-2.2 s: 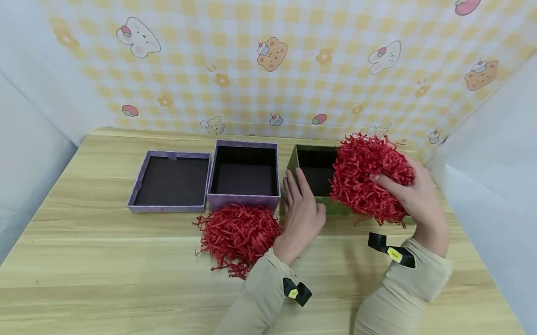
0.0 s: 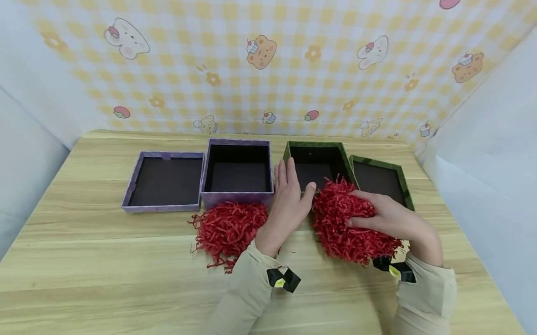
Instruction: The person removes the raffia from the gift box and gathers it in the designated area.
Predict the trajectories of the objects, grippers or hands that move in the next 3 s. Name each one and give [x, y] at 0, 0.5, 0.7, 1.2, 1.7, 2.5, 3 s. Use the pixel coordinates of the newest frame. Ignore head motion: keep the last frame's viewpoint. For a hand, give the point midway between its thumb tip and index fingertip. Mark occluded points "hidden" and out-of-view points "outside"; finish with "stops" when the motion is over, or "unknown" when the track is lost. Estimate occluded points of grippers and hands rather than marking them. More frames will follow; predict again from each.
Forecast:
red raffia bundle: [352, 223] [347, 231] [346, 232] [345, 233] stops
left hand: [300, 170] [304, 173] [302, 174] [300, 177] stops

